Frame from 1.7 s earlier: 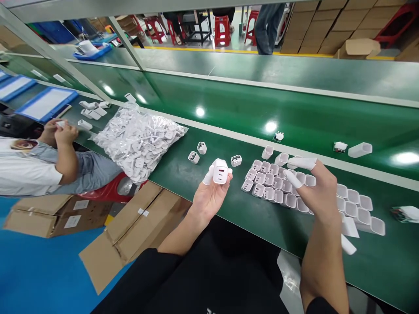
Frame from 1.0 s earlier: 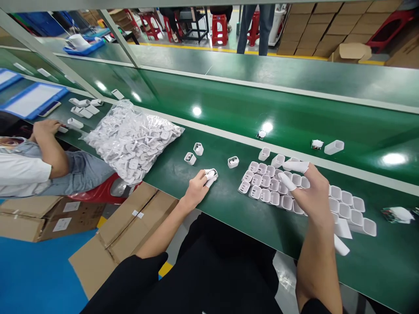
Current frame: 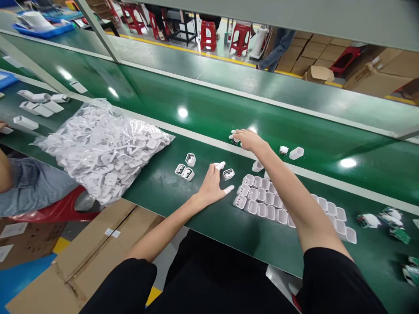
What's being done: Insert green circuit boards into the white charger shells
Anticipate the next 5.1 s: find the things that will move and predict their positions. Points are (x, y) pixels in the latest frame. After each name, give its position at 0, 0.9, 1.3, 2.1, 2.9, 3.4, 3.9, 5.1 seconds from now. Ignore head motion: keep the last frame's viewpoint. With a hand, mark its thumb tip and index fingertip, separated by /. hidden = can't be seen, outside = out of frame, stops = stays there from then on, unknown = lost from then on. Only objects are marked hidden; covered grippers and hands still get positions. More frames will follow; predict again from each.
white charger shell: (257, 166) (270, 149) (271, 148) (269, 148) (226, 102) (232, 105) (260, 135) (282, 261)
green circuit board: (234, 137) (296, 145) (293, 147) (287, 146) (224, 95) (229, 96) (264, 131) hidden
white charger shell: (297, 154) (297, 154) (297, 154) hidden (241, 134) (248, 147) (256, 163) (256, 163)
green circuit board: (283, 150) (283, 150) (283, 150) (283, 150) (283, 150) (232, 140) (247, 161) (247, 161)
left hand: (231, 187)/(226, 165) (265, 157)/(274, 146) (272, 154)/(288, 140) (272, 154)/(285, 143) (236, 111)/(227, 90) (239, 115)/(235, 96) (273, 147)/(276, 123) (286, 284)/(271, 233)
right hand: (239, 143)/(232, 140) (288, 159)/(301, 138) (279, 166)/(298, 142) (276, 163)/(293, 139) (234, 138)/(239, 127) (231, 141)/(232, 136) (256, 153)/(256, 145) (290, 308)/(282, 245)

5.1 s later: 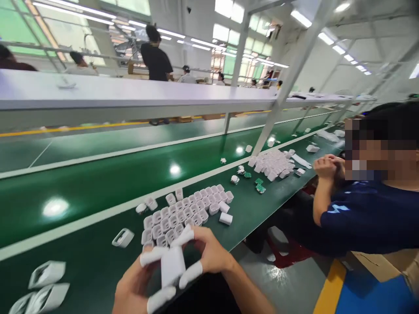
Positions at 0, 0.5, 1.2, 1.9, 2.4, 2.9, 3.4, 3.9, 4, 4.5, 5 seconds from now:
white charger shell: (173, 265) (150, 246) (146, 275) (138, 274) (108, 287) (103, 284) (109, 276) (115, 274) (114, 276) (106, 283) (118, 269)
left hand: (175, 280)/(160, 253) (140, 255)/(143, 246) (126, 280)/(135, 266) (120, 274)/(123, 270) (105, 289)/(112, 285) (107, 282)/(110, 276) (94, 278)/(94, 275) (87, 275)/(97, 271) (84, 278)/(98, 271) (110, 280)/(103, 287) (89, 270)/(99, 260)
right hand: (181, 295)/(174, 251) (143, 242)/(147, 238) (136, 280)/(134, 266) (121, 267)/(117, 268) (173, 252)/(165, 249) (177, 255)/(172, 255) stops

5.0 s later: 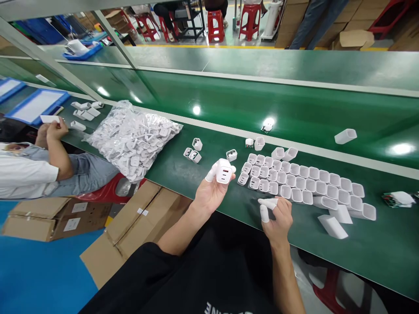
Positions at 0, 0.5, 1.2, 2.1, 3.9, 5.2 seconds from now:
white charger shell: (224, 172) (223, 160) (222, 153) (203, 161) stops
white charger shell: (345, 136) (345, 136) (345, 136) (345, 136) (246, 112) (261, 120)
green circuit board: (266, 127) (266, 127) (266, 127) (266, 127) hidden (287, 89)
left hand: (217, 161)/(222, 160) (215, 158)/(221, 149) (215, 150)/(221, 142) (207, 163)/(206, 164) (250, 128)/(249, 119) (275, 115)/(268, 96)

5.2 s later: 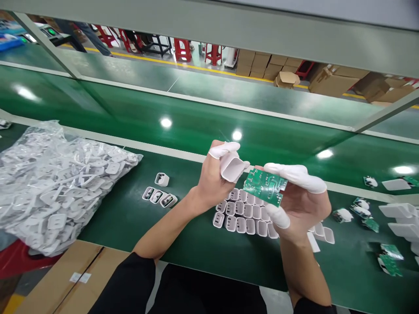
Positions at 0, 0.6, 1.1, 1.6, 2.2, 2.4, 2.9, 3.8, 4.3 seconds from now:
white charger shell: (232, 167) (236, 174) (237, 174) (240, 174) (241, 169) (242, 173) (257, 168) (263, 171) (258, 169)
green circuit board: (264, 186) (250, 184) (249, 184) (246, 180) (241, 164) hidden hidden hidden hidden
left hand: (247, 168)/(238, 150) (249, 176)/(249, 158) (253, 178)/(250, 157) (253, 180)/(251, 159) (245, 174)/(245, 168) (250, 182)/(247, 164) (259, 184)/(251, 169) (264, 185)/(254, 161) (258, 182)/(246, 164)
right hand: (261, 204)/(287, 176) (242, 203)/(273, 178) (238, 203)/(271, 179) (235, 195)/(261, 169) (264, 184)/(241, 169) (251, 183)/(245, 167) (258, 185)/(255, 159) (274, 182)/(266, 158) (263, 171)/(253, 157)

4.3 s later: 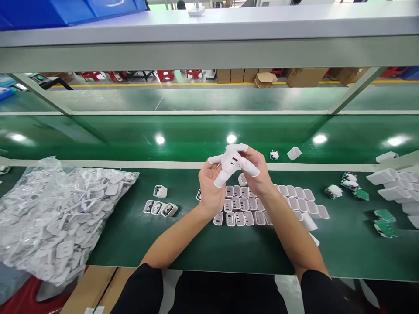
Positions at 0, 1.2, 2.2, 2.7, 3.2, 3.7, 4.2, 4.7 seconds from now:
white charger shell: (231, 160) (196, 233) (188, 222) (185, 225) (185, 223) (186, 223) (181, 228) (180, 227)
green circuit board: (274, 155) (274, 155) (274, 155) (274, 155) (274, 155) (274, 155) (274, 155) (183, 154)
left hand: (232, 170)/(225, 159) (195, 238)/(189, 222) (191, 226)/(194, 222) (184, 225)/(184, 217) (177, 220)/(181, 209) (178, 219)/(183, 211) (186, 230)/(177, 219) (153, 212)/(149, 206)
right hand: (236, 161)/(229, 152) (230, 237)/(210, 191) (296, 195)/(254, 167) (297, 194)/(257, 165) (277, 192)/(246, 165) (265, 195)/(241, 166) (217, 164)/(214, 161) (190, 158)/(186, 157)

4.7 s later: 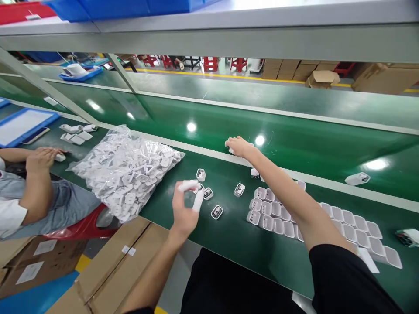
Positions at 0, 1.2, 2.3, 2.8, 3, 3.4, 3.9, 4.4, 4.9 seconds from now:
white charger shell: hidden (278, 177) (281, 176) (282, 176) (282, 176) (282, 177) (283, 172) (284, 171) (305, 173)
green circuit board: (230, 145) (336, 192) (306, 184) (303, 184) (306, 185) (301, 183) (292, 172) hidden hidden
left hand: (203, 192)/(200, 185) (288, 198)/(290, 171) (293, 182)/(295, 160) (294, 184)/(302, 162) (294, 184)/(299, 161) (294, 186)/(300, 160) (298, 187)/(289, 162) (291, 193)/(291, 158) (305, 197)/(288, 174)
right hand: (231, 150)/(226, 149) (336, 209)/(362, 170) (290, 202)/(336, 176) (285, 202)/(327, 177) (289, 201)/(334, 176) (283, 199)/(321, 175) (284, 196)/(314, 169) (288, 184)/(289, 172) (315, 182)/(296, 164)

